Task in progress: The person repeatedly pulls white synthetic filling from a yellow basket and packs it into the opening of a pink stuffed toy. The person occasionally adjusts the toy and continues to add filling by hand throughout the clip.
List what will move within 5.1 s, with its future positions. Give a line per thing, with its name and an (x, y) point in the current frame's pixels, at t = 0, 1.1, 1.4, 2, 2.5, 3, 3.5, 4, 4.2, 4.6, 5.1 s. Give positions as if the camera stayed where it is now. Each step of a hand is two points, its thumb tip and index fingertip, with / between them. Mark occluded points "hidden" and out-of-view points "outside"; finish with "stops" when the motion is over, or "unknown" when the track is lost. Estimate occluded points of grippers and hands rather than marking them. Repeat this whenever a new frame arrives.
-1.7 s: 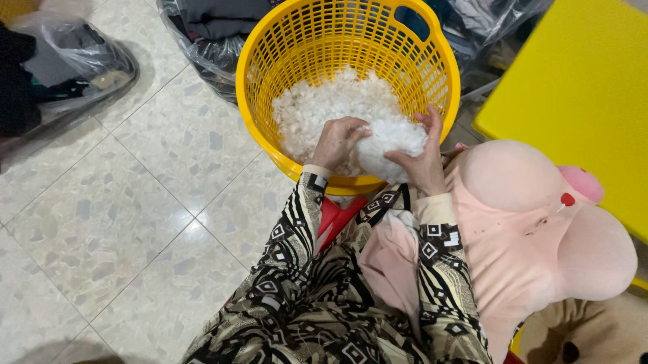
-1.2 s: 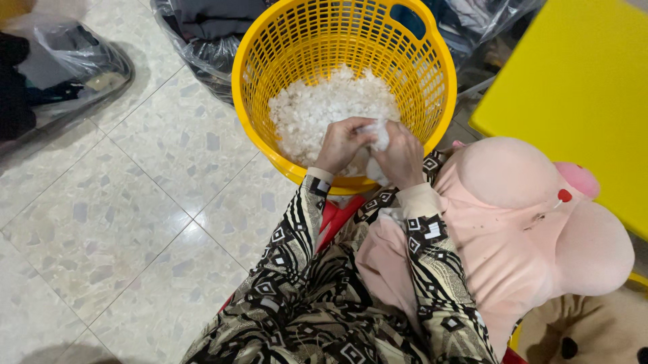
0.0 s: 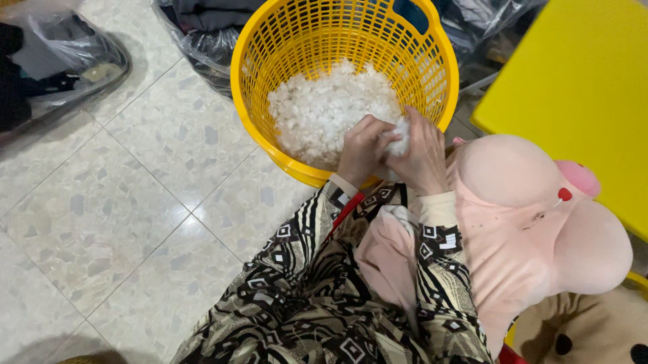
clump of white synthetic filling: (396, 145) (387, 157) (386, 156) (384, 165) (386, 152) (388, 137) (376, 136) (337, 99) (322, 96) (339, 100) (362, 112)
left hand: (398, 137)/(392, 128) (338, 64)/(342, 44) (354, 102)/(336, 63) (389, 142)/(399, 133) (343, 58)/(343, 46) (393, 164)/(385, 109) (384, 145)/(371, 116) (344, 115)/(323, 101) (335, 111)/(307, 98) (347, 116)/(322, 90) (365, 130)/(353, 102)
right hand: (390, 151)/(408, 110) (390, 141)/(395, 131) (388, 141)/(395, 133) (382, 145)/(383, 140) (393, 135)/(396, 134) (386, 126)/(391, 120) (392, 123)/(395, 121) (494, 99)/(497, 101) (439, 101)/(436, 89) (383, 116)/(404, 71) (387, 109)/(390, 110)

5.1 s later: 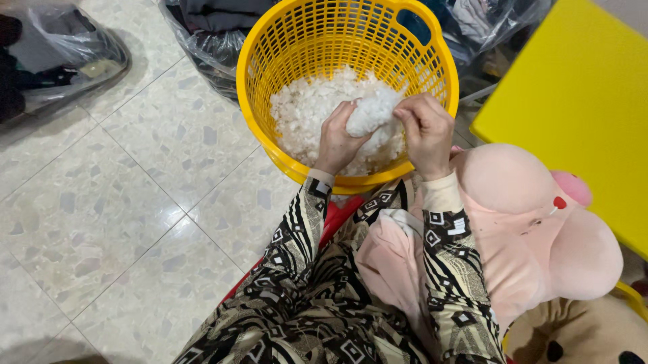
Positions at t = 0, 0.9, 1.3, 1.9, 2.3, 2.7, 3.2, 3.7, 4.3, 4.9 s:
clump of white synthetic filling: (373, 112) (362, 108) (364, 111) (365, 133) (355, 126) (349, 127) (356, 136) (367, 147) (354, 126) (382, 126)
left hand: (374, 131)/(364, 103) (365, 121)/(349, 93) (373, 128)/(336, 78) (361, 130)/(354, 115) (346, 118)/(336, 110) (348, 118)/(337, 107) (364, 127)/(324, 80) (371, 131)/(363, 128) (346, 108)/(332, 100) (366, 117)/(363, 99)
right hand: (399, 111)/(401, 111) (392, 120)/(412, 78) (389, 120)/(390, 112) (413, 99)/(408, 90) (409, 103)/(415, 77) (356, 129)/(358, 120) (394, 114)/(399, 94) (377, 118)/(374, 117) (391, 125)/(422, 83) (394, 128)/(422, 92)

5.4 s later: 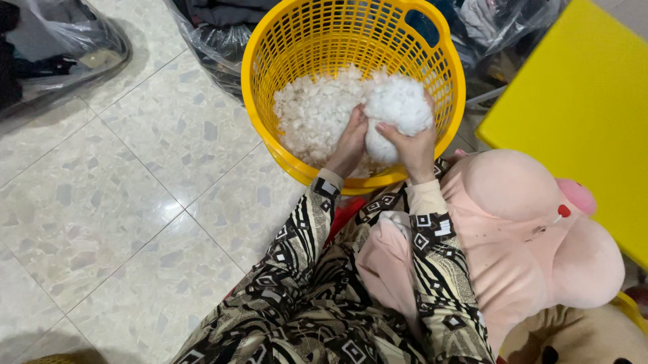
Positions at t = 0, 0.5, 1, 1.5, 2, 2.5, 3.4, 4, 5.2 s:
clump of white synthetic filling: (395, 115) (387, 148) (387, 152) (387, 155) (389, 149) (382, 140) (359, 140) (371, 152) (367, 148)
left hand: (368, 119)/(370, 101) (390, 133)/(389, 126) (391, 137)/(391, 130) (326, 99)/(324, 90) (396, 164)/(399, 105) (393, 140)/(385, 108) (374, 136)/(355, 99) (375, 141)/(378, 129) (375, 138)/(371, 118)
right hand: (377, 128)/(420, 86) (382, 153)/(391, 114) (389, 139)/(394, 136) (391, 148)/(396, 132) (388, 135)/(394, 120) (396, 135)/(409, 112) (402, 124)/(425, 87) (382, 124)/(385, 119) (368, 138)/(383, 103)

